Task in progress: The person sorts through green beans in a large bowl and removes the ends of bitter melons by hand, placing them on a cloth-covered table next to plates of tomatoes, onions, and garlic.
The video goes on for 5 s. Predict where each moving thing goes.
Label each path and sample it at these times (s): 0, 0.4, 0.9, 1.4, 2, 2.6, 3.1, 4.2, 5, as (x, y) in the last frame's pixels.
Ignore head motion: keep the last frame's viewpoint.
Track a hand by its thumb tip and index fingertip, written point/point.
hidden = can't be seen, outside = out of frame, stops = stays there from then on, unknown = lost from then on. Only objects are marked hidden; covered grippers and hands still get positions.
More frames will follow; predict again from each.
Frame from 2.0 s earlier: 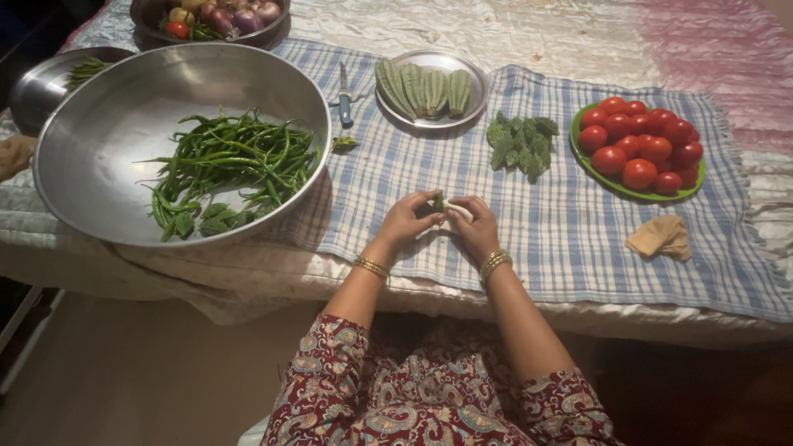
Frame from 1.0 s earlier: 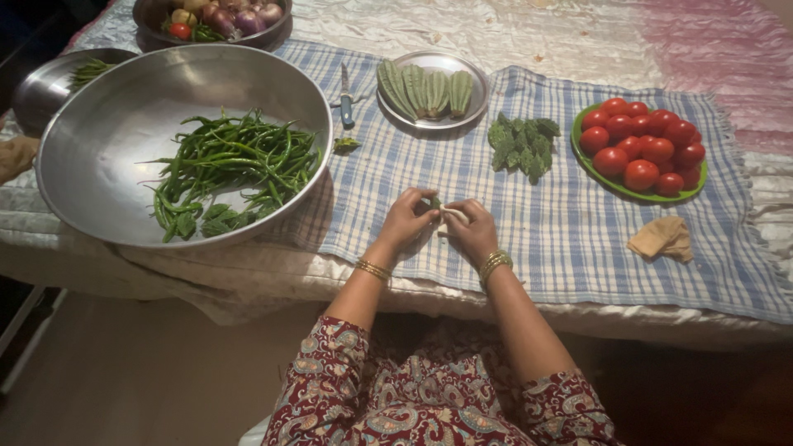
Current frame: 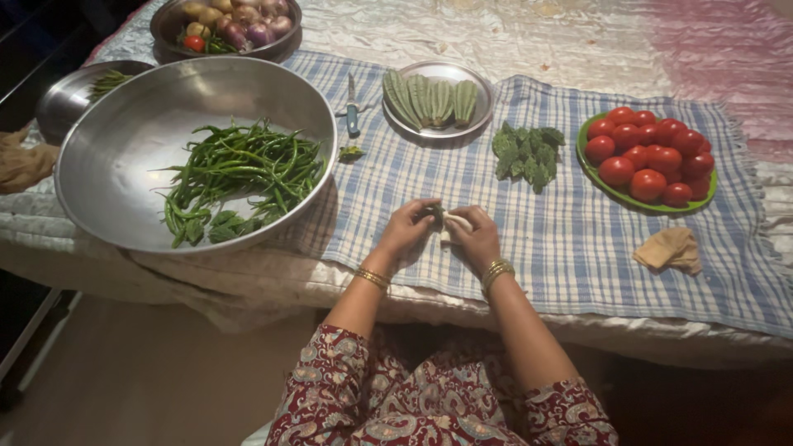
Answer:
small green bitter gourd: (434, 216) (432, 209) (436, 209) (436, 218) (435, 211) (435, 213) (434, 211) (432, 210) (469, 186)
folded white wiping cloth: (454, 225) (447, 224) (450, 225) (445, 228) (451, 224) (445, 226) (447, 224) (444, 225) (483, 196)
left hand: (434, 218)/(440, 200) (438, 211)/(437, 198) (432, 210)/(439, 193) (442, 219)/(445, 209) (434, 211)/(434, 193) (429, 207)/(435, 204) (430, 207)/(432, 200) (428, 205)/(431, 198) (461, 191)/(456, 188)
right hand: (448, 221)/(451, 214) (446, 222)/(448, 216) (449, 222)/(451, 219) (446, 221)/(450, 215) (451, 217)/(455, 212) (444, 219)/(448, 216) (446, 221)/(449, 219) (447, 222)/(447, 222) (484, 189)/(482, 181)

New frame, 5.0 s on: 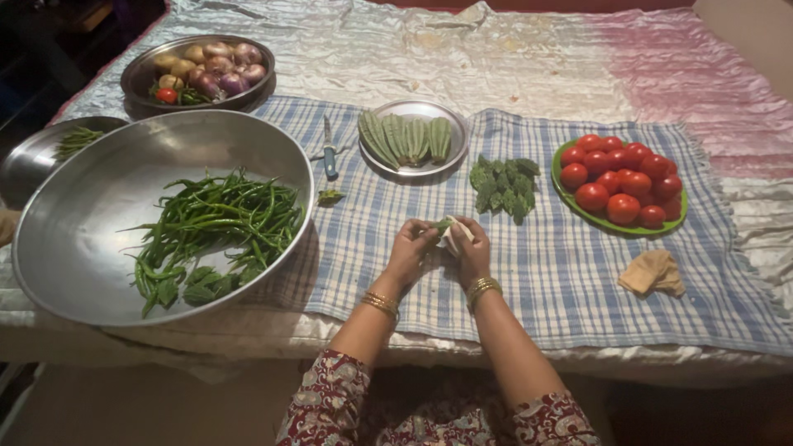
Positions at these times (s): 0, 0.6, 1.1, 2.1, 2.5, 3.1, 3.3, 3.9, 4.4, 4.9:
small green bitter gourd: (441, 225) (441, 230) (443, 230) (453, 235) (442, 227) (436, 229) (430, 233) (509, 203) (506, 200) (500, 210)
folded white wiping cloth: (456, 233) (457, 235) (469, 234) (468, 230) (466, 228) (464, 229) (441, 240) (512, 219) (507, 213) (488, 233)
left hand: (433, 230)/(429, 228) (432, 234)/(428, 227) (435, 236)/(433, 229) (440, 242)/(438, 237) (425, 230)/(425, 231) (418, 224)/(419, 222) (415, 224)/(417, 223) (408, 220)/(409, 221) stops
right hand: (456, 227)/(453, 219) (463, 224)/(463, 219) (480, 219)/(473, 218) (472, 220)/(460, 227) (473, 218)/(465, 223) (454, 225)/(461, 218) (429, 244)/(433, 229) (500, 214)/(519, 217) (495, 212)/(514, 213) (481, 227)/(490, 228)

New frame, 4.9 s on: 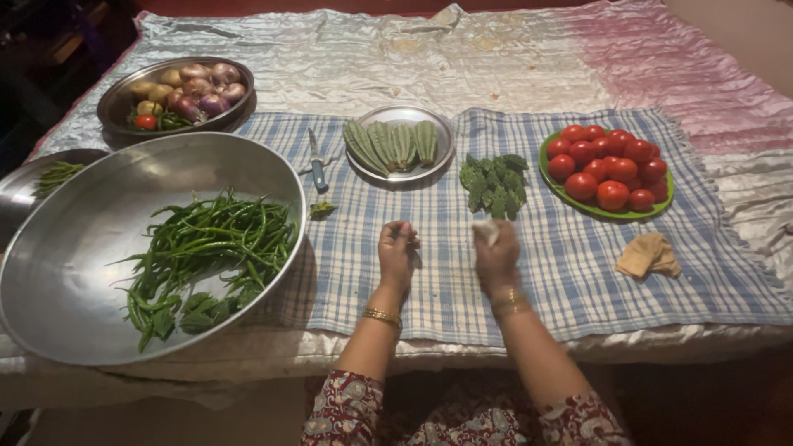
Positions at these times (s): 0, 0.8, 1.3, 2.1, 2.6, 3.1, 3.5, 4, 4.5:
folded white wiping cloth: (486, 232) (451, 243) stops
left hand: (407, 222)/(406, 221) (271, 185)/(267, 179) (189, 245)/(182, 242) (221, 285)/(214, 273) (245, 292)/(240, 279) (246, 295)/(239, 278) (231, 263)/(228, 251) (239, 267)/(236, 262) (239, 286)/(230, 265)
right hand: (478, 227)/(487, 227) (441, 245)/(450, 241) stops

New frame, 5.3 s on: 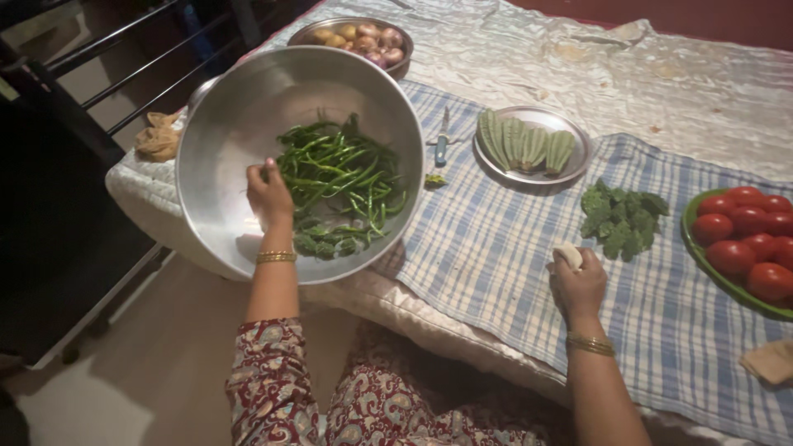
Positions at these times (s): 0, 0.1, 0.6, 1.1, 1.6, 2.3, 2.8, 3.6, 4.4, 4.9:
small green bitter gourd: hidden hidden hidden (514, 253) (526, 247) (531, 248) (521, 246) (531, 236) (520, 235) (521, 239)
folded white wiping cloth: (567, 255) (568, 255) (571, 257) (583, 260) (570, 256) (539, 256) (536, 258) (547, 261) stops
left hand: (273, 162)/(269, 171) (267, 159)/(265, 169) (309, 134)/(318, 145) (516, 220)/(523, 227) (525, 229)/(535, 227) (526, 236)/(535, 233) (514, 231)/(521, 227) (524, 234)/(533, 222) (514, 225)/(517, 226) (523, 232)/(522, 229)
right hand: (557, 253)/(568, 254) (558, 253)/(568, 254) (559, 255)/(568, 255) (571, 256)/(594, 246) (568, 253)/(582, 248) (539, 252)/(540, 245) (527, 264)/(528, 246) (541, 255)/(539, 257) (544, 261)/(537, 256) (538, 257)/(537, 255)

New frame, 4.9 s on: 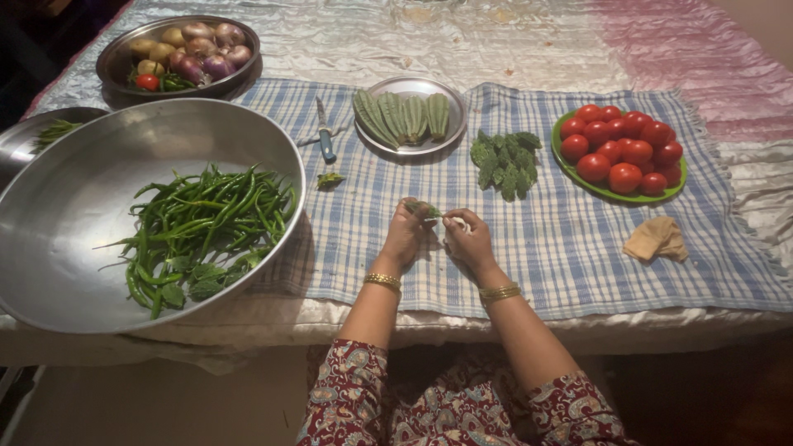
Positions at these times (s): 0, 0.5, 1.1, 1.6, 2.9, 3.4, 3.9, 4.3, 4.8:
small green bitter gourd: (424, 211) (425, 211) (428, 209) (428, 209) (435, 209) (438, 213) (444, 217) (438, 214) (431, 210)
folded white wiping cloth: (455, 227) (456, 227) (457, 226) (457, 228) (456, 227) (465, 218) (464, 222) (454, 221) (442, 214)
left hand: (424, 204)/(422, 200) (432, 208)/(422, 206) (436, 208)/(430, 204) (428, 207)/(431, 198) (428, 208)/(433, 194) (439, 214)/(440, 196) (440, 219)/(447, 206) (439, 219)/(446, 205) (432, 214)/(439, 202)
right hand: (445, 221)/(443, 219) (447, 222)/(445, 220) (448, 226)/(447, 224) (448, 226)/(446, 223) (445, 227)/(446, 224) (467, 213)/(474, 206) (455, 214)/(458, 214) (449, 217)/(448, 209) (440, 225)/(438, 211)

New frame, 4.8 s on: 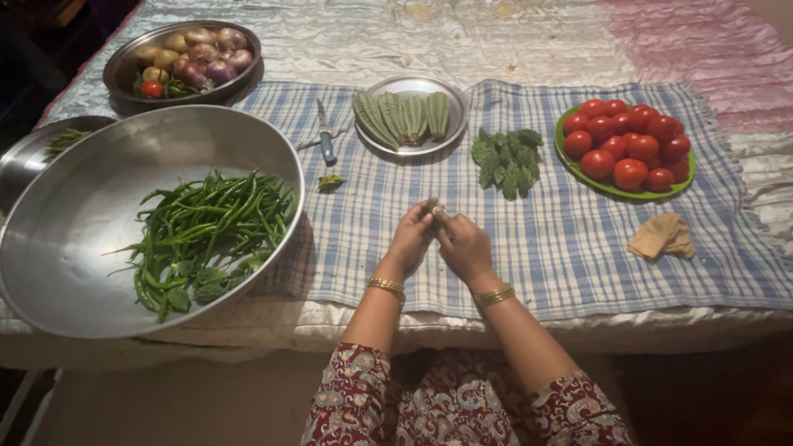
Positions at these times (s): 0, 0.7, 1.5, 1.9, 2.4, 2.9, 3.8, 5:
folded white wiping cloth: (440, 214) (439, 224) (446, 215) (444, 212) (432, 224) (443, 219) (458, 229) (463, 224)
left hand: (430, 214)/(438, 202) (429, 214)/(434, 200) (431, 214)/(440, 198) (443, 216)/(444, 197) (411, 203)/(413, 190) (413, 206)/(416, 192) (426, 214)/(431, 199) (443, 223)/(448, 210)
right hand: (437, 225)/(435, 211) (441, 232)/(438, 227) (449, 218)/(447, 205) (446, 223)/(442, 209) (433, 235)/(430, 223) (440, 231)/(441, 220) (450, 223)/(456, 218) (453, 224)/(455, 217)

